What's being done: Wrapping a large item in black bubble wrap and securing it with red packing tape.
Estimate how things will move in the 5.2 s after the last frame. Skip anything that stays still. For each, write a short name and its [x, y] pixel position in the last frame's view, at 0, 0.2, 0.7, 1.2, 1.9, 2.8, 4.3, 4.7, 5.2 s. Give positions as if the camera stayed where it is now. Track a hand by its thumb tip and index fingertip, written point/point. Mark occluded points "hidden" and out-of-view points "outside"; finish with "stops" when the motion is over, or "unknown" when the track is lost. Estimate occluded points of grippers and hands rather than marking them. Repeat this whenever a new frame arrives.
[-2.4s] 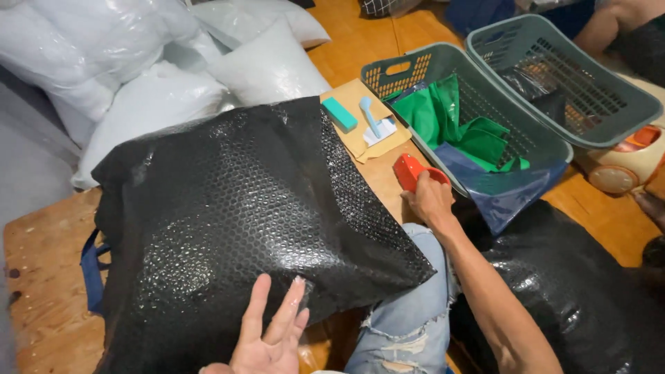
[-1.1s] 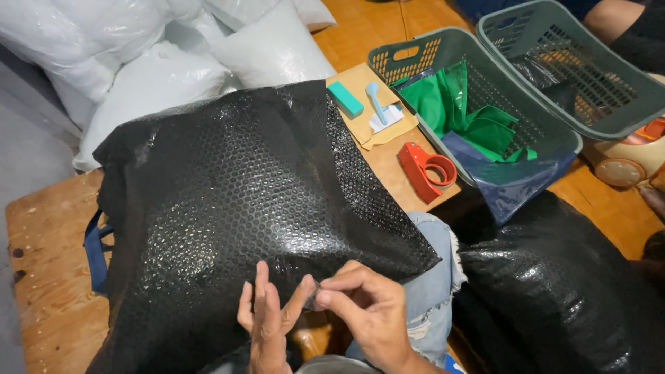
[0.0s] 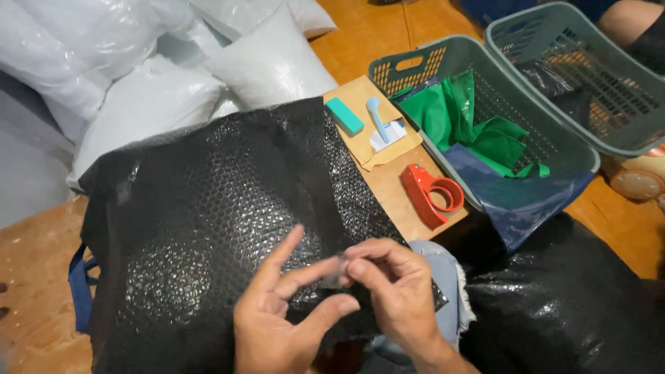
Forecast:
small piece of clear tape: [335, 274] [327, 294] [301, 334] [293, 329] [280, 321] [287, 319] [287, 356] [280, 350] [281, 344]
left hand: [342, 304]/[294, 236] [316, 312]/[300, 284] [302, 347]/[274, 316] [290, 350]/[262, 310] [259, 349]/[255, 313] [260, 349]/[268, 311] [280, 363]/[248, 328] [259, 357]/[226, 325] [276, 366]/[252, 335]
right hand: [354, 270]/[353, 257] [342, 292]/[353, 255] [304, 330]/[313, 276] [314, 331]/[315, 287] [327, 321]/[321, 299] [310, 337]/[317, 302] [308, 369]/[317, 329] [312, 350]/[320, 307] [295, 353]/[308, 328]

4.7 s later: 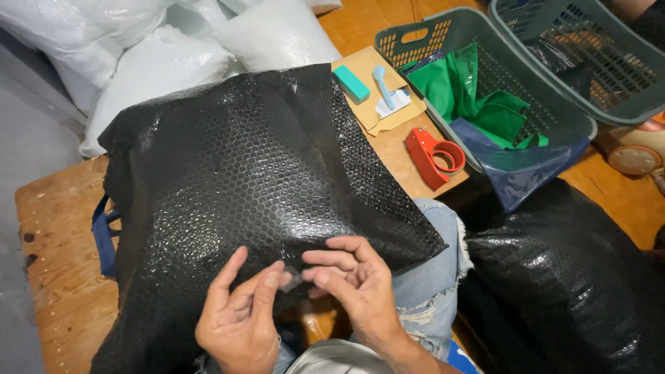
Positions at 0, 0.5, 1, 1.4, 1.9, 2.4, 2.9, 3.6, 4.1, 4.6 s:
small piece of clear tape: [292, 278] [293, 272] [301, 281] [315, 278] [307, 285] [306, 277] [306, 262] [311, 221] [327, 122] [295, 84]
left hand: [274, 282]/[243, 255] [289, 290]/[267, 261] [297, 289]/[263, 256] [314, 292]/[304, 279] [292, 291]/[261, 264] [268, 282]/[259, 252] [258, 269]/[257, 233] [268, 225]/[274, 188] [280, 140]/[269, 114] [270, 113]/[268, 105]
right hand: [321, 279]/[328, 245] [305, 282]/[318, 260] [310, 288]/[320, 258] [325, 266]/[314, 254] [383, 270]/[372, 242] [428, 273]/[450, 256] [460, 272]/[455, 271] [321, 217]/[314, 186] [336, 123]/[336, 103] [302, 87]/[307, 69]

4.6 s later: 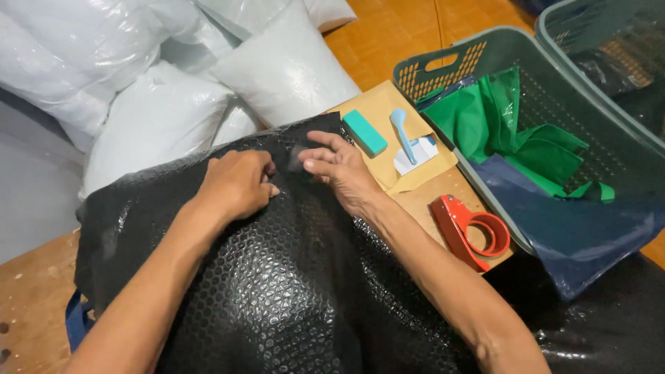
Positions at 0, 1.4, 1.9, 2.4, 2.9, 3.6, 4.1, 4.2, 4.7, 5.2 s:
large package in black bubble wrap: [244, 275] [251, 272] [252, 271] [253, 269] [252, 269] [254, 268] [253, 269] [254, 269] [251, 269] [259, 268]
small piece of clear tape: [297, 158] [277, 178] [274, 181] [275, 178] [275, 178] [278, 178] [276, 181] [276, 180] [272, 183] hidden
left hand: [270, 192]/[268, 179] [267, 186]/[266, 179] [267, 183]/[269, 180] [268, 182]/[269, 176] [270, 192]/[263, 167] [273, 194]/[261, 155] [266, 191]/[252, 163] [267, 191]/[251, 163] [269, 183]/[246, 153] [257, 158]/[242, 154]
right hand: [306, 165]/[313, 134] [287, 181]/[295, 147] [283, 184]/[293, 152] [280, 191]/[293, 150] [280, 191]/[293, 147] [284, 190]/[286, 159] [285, 191]/[289, 167] [285, 191]/[289, 168] [279, 193]/[291, 175] [281, 199]/[272, 171]

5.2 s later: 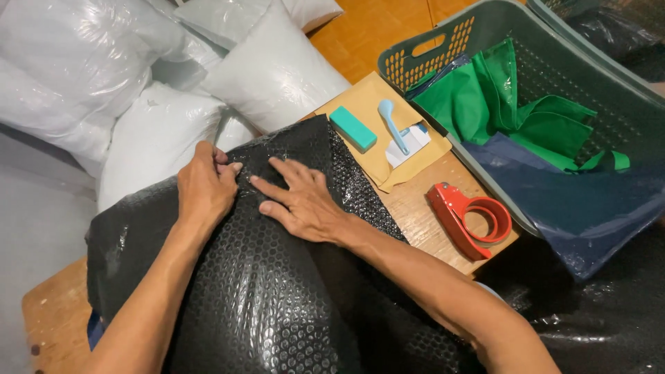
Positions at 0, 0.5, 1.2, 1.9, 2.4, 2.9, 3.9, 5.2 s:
large package in black bubble wrap: [253, 275] [251, 275] [250, 279] [244, 306] [258, 316] [259, 300] [155, 367] [172, 350]
left hand: [237, 166]/[222, 164] [241, 170]/[225, 165] [244, 175]/[224, 168] [64, 267]/[69, 249] outside outside outside outside
right hand: [262, 205]/[252, 178] [260, 179]/[285, 147] [258, 202]/[278, 159] [279, 243]/[292, 198] [413, 368]/[411, 326] outside [292, 265]/[312, 225] outside

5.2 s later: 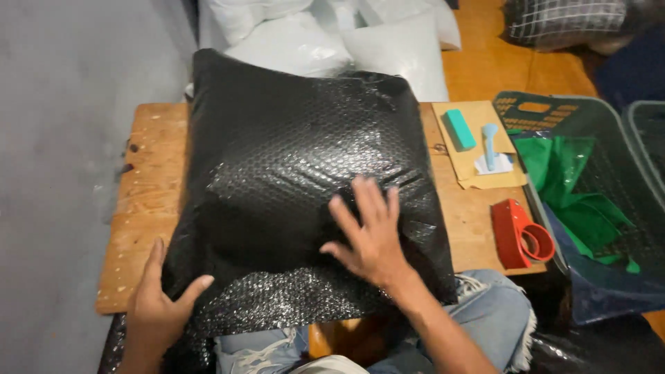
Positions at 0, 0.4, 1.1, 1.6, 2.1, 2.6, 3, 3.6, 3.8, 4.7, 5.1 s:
large package in black bubble wrap: [312, 187] [310, 188] [308, 190] [302, 187] [307, 181] stops
left hand: [205, 284]/[155, 244] [199, 326]/[153, 292] [261, 251]/[263, 248] [345, 257]/[353, 245] [386, 259]/[396, 244] [396, 259]/[406, 247] [405, 252]/[413, 237] [409, 252]/[409, 242] [406, 251]/[405, 242] [415, 264]/[410, 242] [413, 263]/[411, 246]
right hand: [318, 246]/[331, 202] [256, 260]/[246, 244] [290, 287]/[287, 270] [359, 266]/[357, 242] [397, 330]/[402, 315] [413, 305]/[445, 281] [423, 310]/[448, 290] [404, 308]/[400, 291] [403, 315]/[395, 302] [390, 310]/[389, 305] [391, 323]/[383, 314]

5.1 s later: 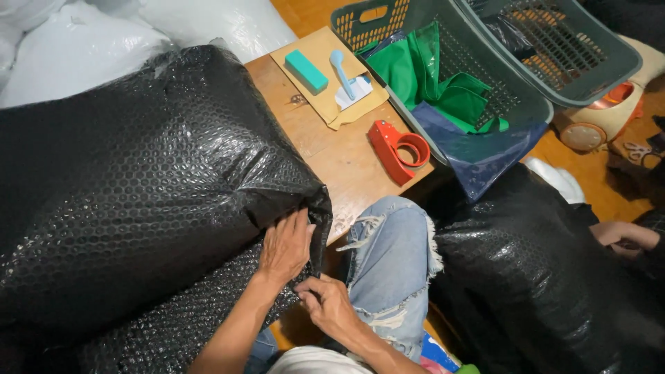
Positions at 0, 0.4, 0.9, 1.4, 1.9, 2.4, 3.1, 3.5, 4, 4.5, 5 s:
large package in black bubble wrap: [146, 206] [133, 220] [157, 208] [148, 198] [156, 201] [149, 214] [119, 221] [122, 204] [118, 202] [123, 214] [123, 214]
red tape dispenser: [398, 151] [398, 151] [398, 151] [398, 151] [398, 151] [398, 151] [398, 151] [398, 151] [398, 151] [389, 140] [378, 156]
left hand: [311, 227]/[304, 212] [301, 243]/[289, 216] [195, 309]/[153, 291] [185, 319]/[169, 307] [54, 351]/outside [60, 346]/[20, 360] [64, 341]/outside [72, 331]/[27, 306] [121, 267]/[38, 220] [171, 283]/[152, 280] [224, 297]/[217, 274]
right hand: [308, 296]/[298, 291] [291, 289]/[287, 279] [210, 260]/[209, 239] [92, 319]/[93, 311] [93, 317]/[96, 304] [116, 355]/[80, 332] [228, 211]/[235, 168] [256, 194]/[275, 136] [282, 185]/[298, 140] [380, 158]/[397, 147] [370, 172]/[381, 152]

